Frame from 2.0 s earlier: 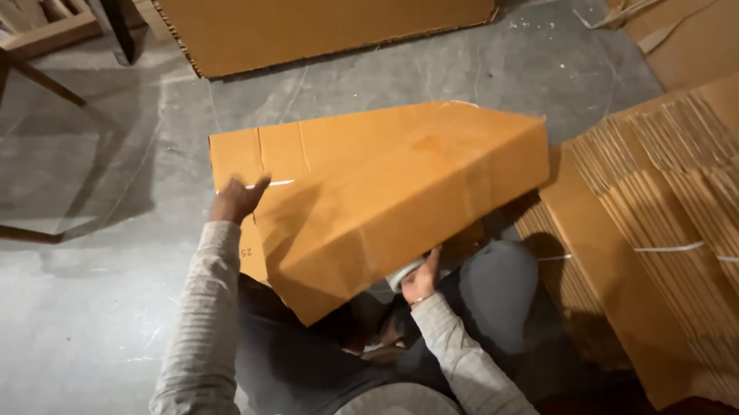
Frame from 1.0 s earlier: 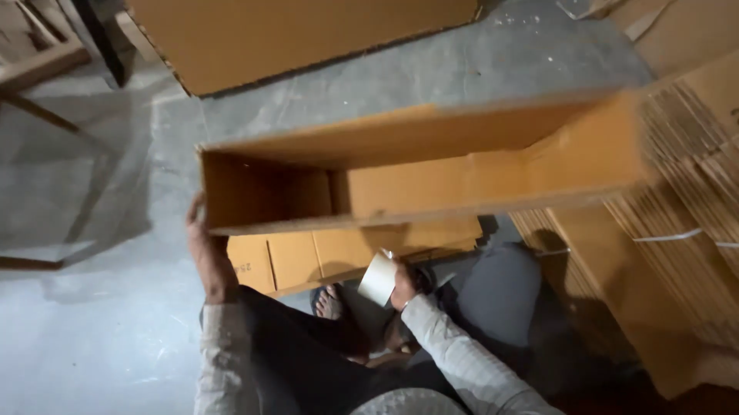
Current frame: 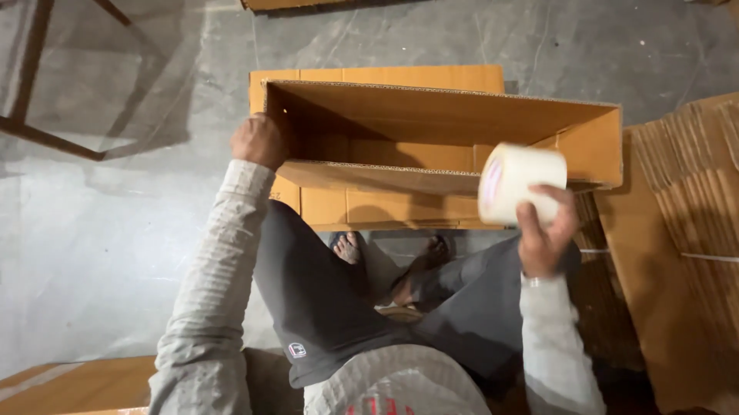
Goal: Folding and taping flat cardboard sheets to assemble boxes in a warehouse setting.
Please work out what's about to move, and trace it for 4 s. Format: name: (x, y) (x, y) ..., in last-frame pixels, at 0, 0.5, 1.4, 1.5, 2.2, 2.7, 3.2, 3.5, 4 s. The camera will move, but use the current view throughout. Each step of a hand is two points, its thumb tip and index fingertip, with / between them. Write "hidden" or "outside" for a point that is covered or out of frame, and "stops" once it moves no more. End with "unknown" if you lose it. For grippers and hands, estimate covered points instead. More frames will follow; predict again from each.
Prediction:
long narrow cardboard box: (439, 138) (441, 139) (418, 146) (420, 140) (405, 158) (404, 145) (415, 147) (414, 151) (406, 148)
roll of clear packing tape: (522, 186) (455, 114) (613, 140) (613, 138) (511, 170) (568, 134) (486, 164) (486, 165) (539, 152)
left hand: (282, 143)/(262, 129) (304, 152)/(293, 141) (340, 177)/(331, 175) (337, 178)/(328, 176) (365, 184)/(339, 181) (392, 137)/(379, 125) (401, 148)/(412, 140) (387, 117)/(385, 112) (393, 185)/(389, 148)
right hand: (517, 201)/(528, 185) (430, 116)/(440, 102) (609, 119)/(609, 116) (601, 109)/(603, 106) (499, 145)/(503, 144) (549, 136)/(548, 127) (454, 183)/(452, 172) (455, 179)/(453, 168) (526, 173)/(534, 152)

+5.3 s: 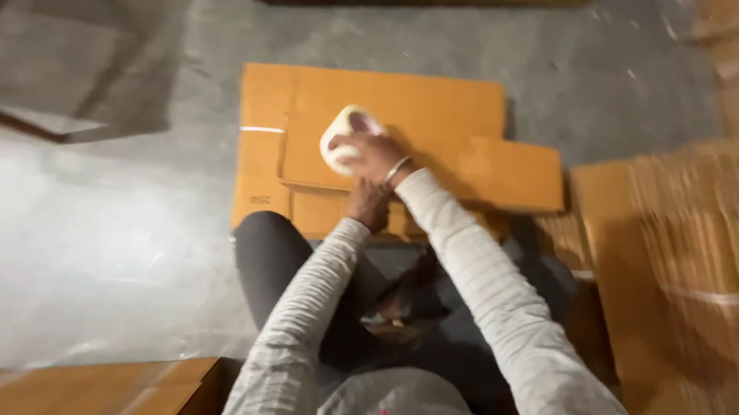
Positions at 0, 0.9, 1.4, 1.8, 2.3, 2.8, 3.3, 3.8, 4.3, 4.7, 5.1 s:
long narrow cardboard box: (421, 164) (432, 172) (423, 181) (410, 186) (416, 186) (406, 192) (394, 187) (412, 177) (414, 181) (425, 173) (434, 172)
roll of clear packing tape: (351, 139) (492, 203) (499, 187) (504, 174) (493, 223) (505, 233) (500, 202) (500, 199) (507, 196) (499, 214) (472, 235)
left hand: (386, 201)/(390, 164) (461, 187)/(449, 163) (509, 155)/(499, 156) (506, 142)/(498, 145) (509, 186)/(501, 185) (495, 145)/(482, 145) (485, 154)/(468, 137) (518, 146)/(506, 145) (471, 176)/(469, 146) (462, 214)/(475, 153) (464, 213)/(480, 151)
right hand: (343, 160)/(336, 148) (495, 201)/(498, 189) (507, 197)/(537, 171) (514, 185)/(534, 166) (490, 247)/(498, 234) (511, 231)/(526, 217) (507, 197)/(527, 191) (505, 195)/(520, 192) (516, 186)/(527, 188) (506, 206)/(501, 203) (475, 224)/(473, 225)

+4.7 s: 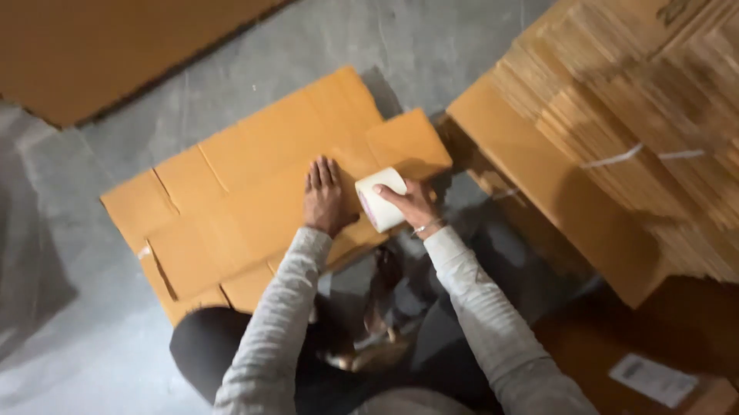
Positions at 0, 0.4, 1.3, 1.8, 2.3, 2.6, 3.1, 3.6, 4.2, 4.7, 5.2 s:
long narrow cardboard box: (300, 205) (305, 199) (295, 198) (295, 193) (301, 192) (308, 174) (302, 187) (300, 181) (292, 189) (277, 180) (277, 174)
roll of clear packing tape: (382, 199) (388, 223) (391, 253) (386, 277) (385, 206) (365, 207) (378, 210) (368, 191) (330, 202) (335, 218) (334, 225)
left hand: (360, 216)/(330, 159) (360, 214)/(332, 155) (409, 233)/(399, 225) (391, 210)/(391, 202) (373, 137)/(353, 115) (375, 132)/(353, 114) (384, 223)/(379, 182) (200, 258)/(155, 264) (200, 267)/(163, 270) (142, 256)/(138, 247) (184, 278)/(163, 272)
right hand: (381, 191)/(379, 188) (382, 214)/(385, 213) (389, 231)/(391, 222) (382, 251)/(386, 253) (400, 202)/(407, 191) (384, 213)/(383, 208) (384, 208)/(381, 208) (382, 177)/(381, 172) (338, 192)/(345, 176) (345, 204)/(350, 194) (340, 212)/(346, 200)

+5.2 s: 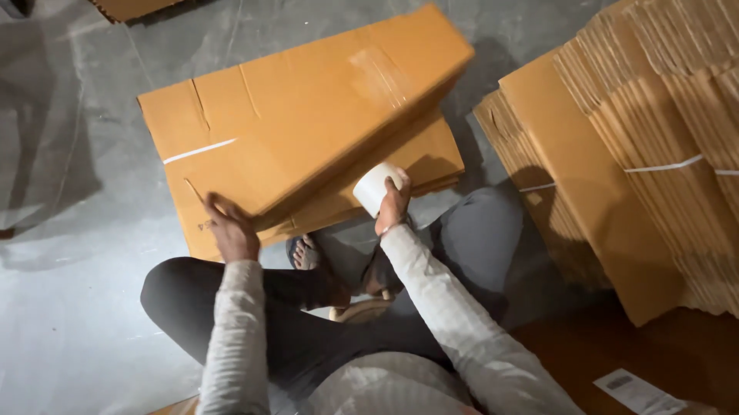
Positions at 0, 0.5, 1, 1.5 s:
roll of clear packing tape: (378, 189) (340, 221) (324, 220) (312, 192)
left hand: (225, 204)/(205, 193) (320, 208)/(305, 195) (246, 125)/(238, 133) (279, 153)/(267, 157)
right hand: (388, 177)/(395, 167) (343, 203)/(331, 187) (320, 218)/(316, 191) (308, 187)/(308, 167)

